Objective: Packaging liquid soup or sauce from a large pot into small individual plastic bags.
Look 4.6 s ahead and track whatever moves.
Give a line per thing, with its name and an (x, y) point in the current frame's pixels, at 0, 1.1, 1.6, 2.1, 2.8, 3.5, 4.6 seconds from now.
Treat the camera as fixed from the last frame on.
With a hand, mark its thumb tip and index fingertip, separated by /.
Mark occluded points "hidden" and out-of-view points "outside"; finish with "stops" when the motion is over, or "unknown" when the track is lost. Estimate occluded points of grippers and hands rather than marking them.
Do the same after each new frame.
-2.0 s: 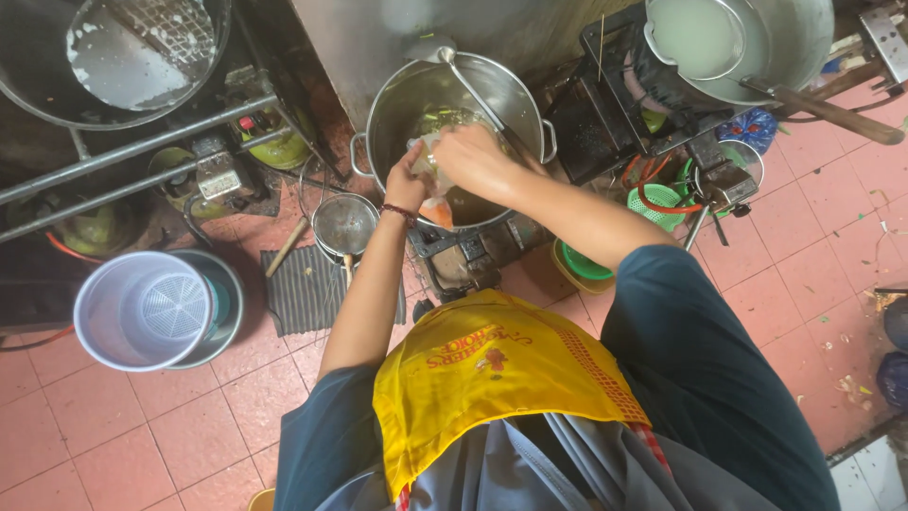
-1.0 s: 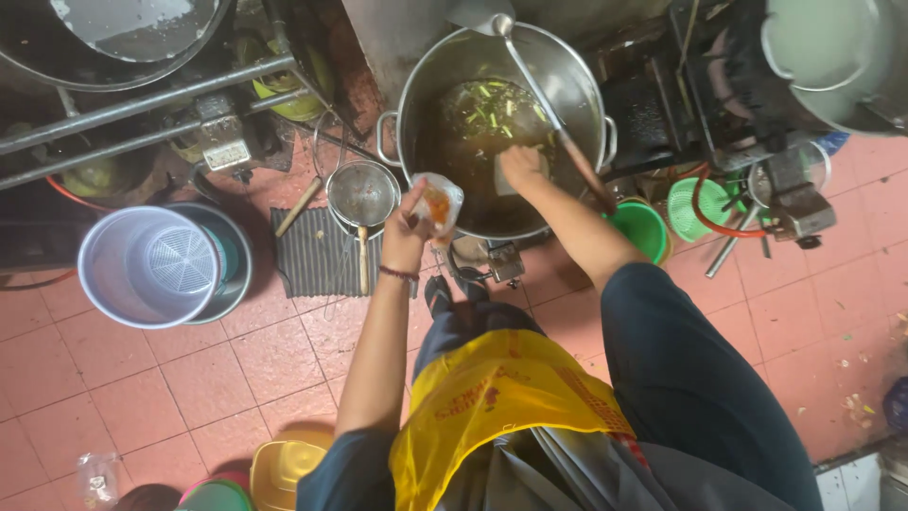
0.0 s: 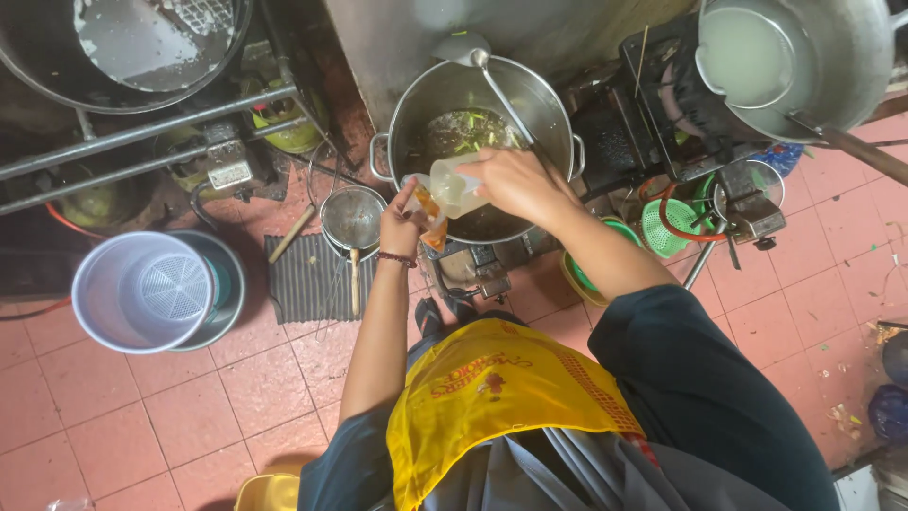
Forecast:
translucent plastic measuring cup: (457, 186) (517, 201) (532, 198) stops
small clear plastic soup bag: (427, 214) (463, 215) (467, 230) (469, 231) (465, 228) (469, 256) (631, 400)
left hand: (424, 215)/(415, 178) (454, 212)/(460, 178) (458, 222)/(479, 199) (441, 198)/(445, 197) (459, 194)/(456, 171) (489, 188)/(502, 184) (654, 413)/(661, 413)
right hand: (478, 194)/(459, 169) (529, 227)/(542, 218) (491, 202)/(485, 198) (499, 208)/(505, 202) (462, 194)/(462, 177) (513, 232)/(446, 211) (628, 435)/(614, 417)

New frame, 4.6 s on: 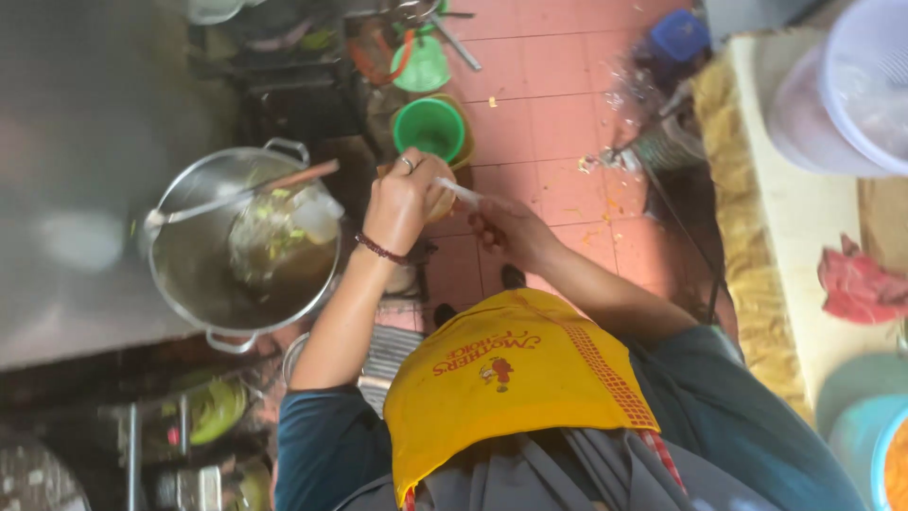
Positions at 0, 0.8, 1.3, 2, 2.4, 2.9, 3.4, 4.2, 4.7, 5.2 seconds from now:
small clear plastic soup bag: (441, 196) (762, 160) (822, 195) (812, 231) (818, 226) (826, 220) (849, 230) (868, 208) outside outside
small clear plastic soup bag: hidden hidden hidden hidden hidden hidden hidden (862, 79) (826, 108) (820, 93)
left hand: (443, 184)/(444, 178) (750, 145)/(759, 142) (825, 176)/(824, 181) (803, 235)/(798, 238) (821, 228)/(816, 227) (841, 219)/(841, 228) (841, 233)/(831, 238) (847, 125)/(876, 88) (850, 82)/(841, 84) (846, 77)/(838, 62)
right hand: (485, 203)/(468, 211) (780, 148)/(785, 141) (857, 180)/(874, 189) (854, 214)/(861, 215) (841, 211)/(843, 219) (852, 211)/(848, 220) (905, 211)/(904, 216) (902, 217)/(891, 219) outside outside

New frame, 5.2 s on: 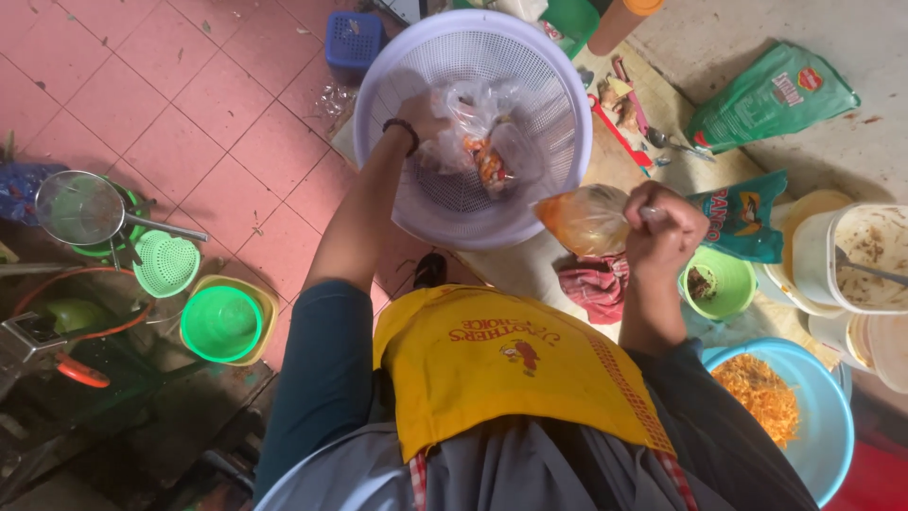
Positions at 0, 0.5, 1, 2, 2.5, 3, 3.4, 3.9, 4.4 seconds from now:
small clear plastic soup bag: (587, 221) (448, 208) (418, 236) hidden hidden hidden hidden hidden hidden
small clear plastic soup bag: (444, 145) (414, 146) (327, 288) outside outside outside outside outside outside
left hand: (450, 120)/(436, 103) (400, 116)/(397, 121) (298, 287)/(303, 292) outside outside outside outside outside outside
right hand: (657, 214)/(655, 227) (465, 204)/(468, 203) (338, 269)/(345, 249) outside outside outside outside outside outside

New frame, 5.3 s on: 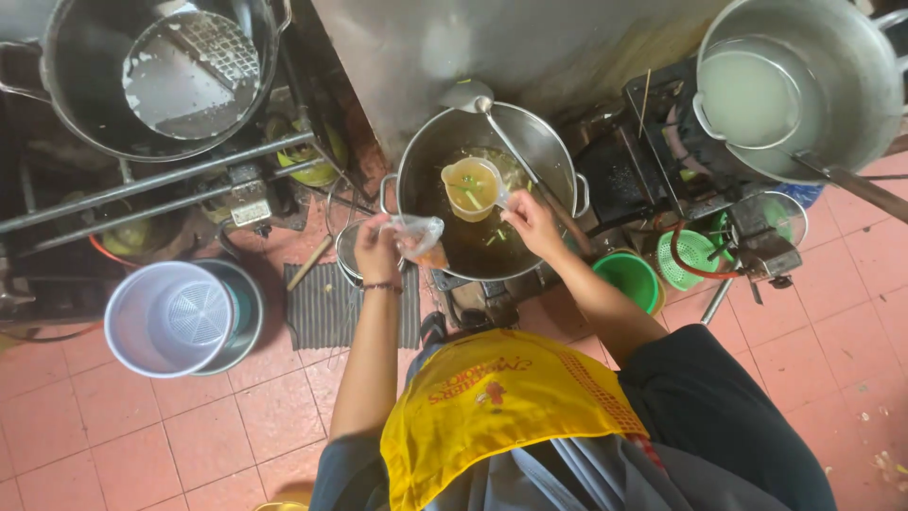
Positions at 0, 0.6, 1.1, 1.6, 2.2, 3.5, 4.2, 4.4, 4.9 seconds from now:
translucent plastic measuring cup: (472, 189) (457, 210) (503, 168) (514, 172) (524, 245) (517, 253) stops
small clear plastic soup bag: (417, 238) (438, 220) (449, 221) (447, 218) (435, 187) (431, 283) (406, 262) (365, 241) (347, 235)
left hand: (391, 226)/(390, 215) (431, 210)/(438, 176) (445, 196)/(449, 168) (445, 193)/(447, 166) (425, 161)/(428, 113) (413, 288)/(419, 259) (359, 260)/(374, 224) (290, 220)/(294, 173) (231, 188)/(229, 135)
right hand: (503, 209)/(509, 203) (479, 215)/(477, 193) (448, 182)/(453, 179) (466, 187)/(466, 177) (528, 272)/(546, 263) (455, 273)/(455, 269) (422, 244)/(396, 244) (432, 240)/(397, 240) (436, 255)/(414, 228)

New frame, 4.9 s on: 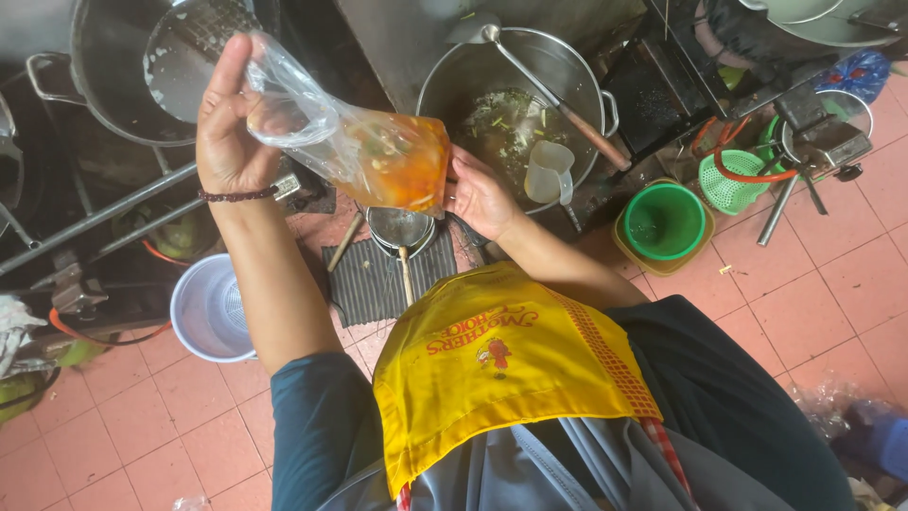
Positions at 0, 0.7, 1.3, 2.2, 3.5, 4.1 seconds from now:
small clear plastic soup bag: (369, 146) (367, 154) (369, 159) (444, 176) (469, 187) (473, 201)
left hand: (251, 102)/(239, 43) (236, 110)/(222, 52) (243, 111)/(228, 51) (426, 169)/(429, 142) (452, 165)/(447, 161) (482, 159)/(494, 177)
right hand: (461, 161)/(435, 141) (448, 184)/(440, 142) (451, 187)/(443, 150) (470, 164)/(470, 167) (465, 158)/(469, 154) (465, 93)/(470, 88)

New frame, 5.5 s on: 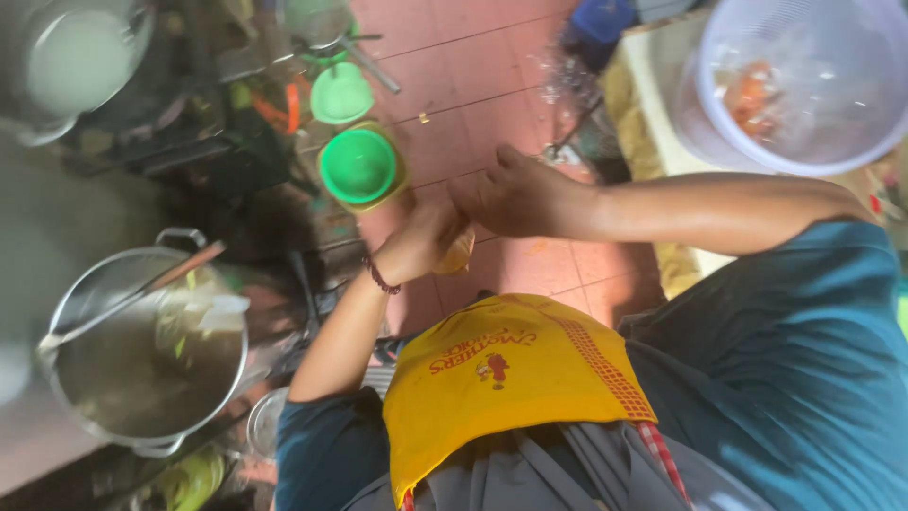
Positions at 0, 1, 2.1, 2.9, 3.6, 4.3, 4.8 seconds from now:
small clear plastic soup bag: (454, 247) outside (859, 50) (855, 65) (881, 64) outside outside
small clear plastic bag with orange seasoning: hidden hidden (820, 99) (820, 99) (792, 109) (869, 56) (870, 68)
left hand: (465, 221)/(462, 220) outside (747, 122)/(741, 122) (748, 133)/(741, 131) (773, 126)/(774, 121) (828, 46)/(827, 43) (836, 70)/(848, 61)
right hand: (480, 202)/(472, 182) (905, 43)/(899, 48) (764, 115)/(778, 118) (770, 116)/(780, 112) (804, 107)/(811, 97) (904, 73)/(897, 35) (876, 93)/(886, 59)

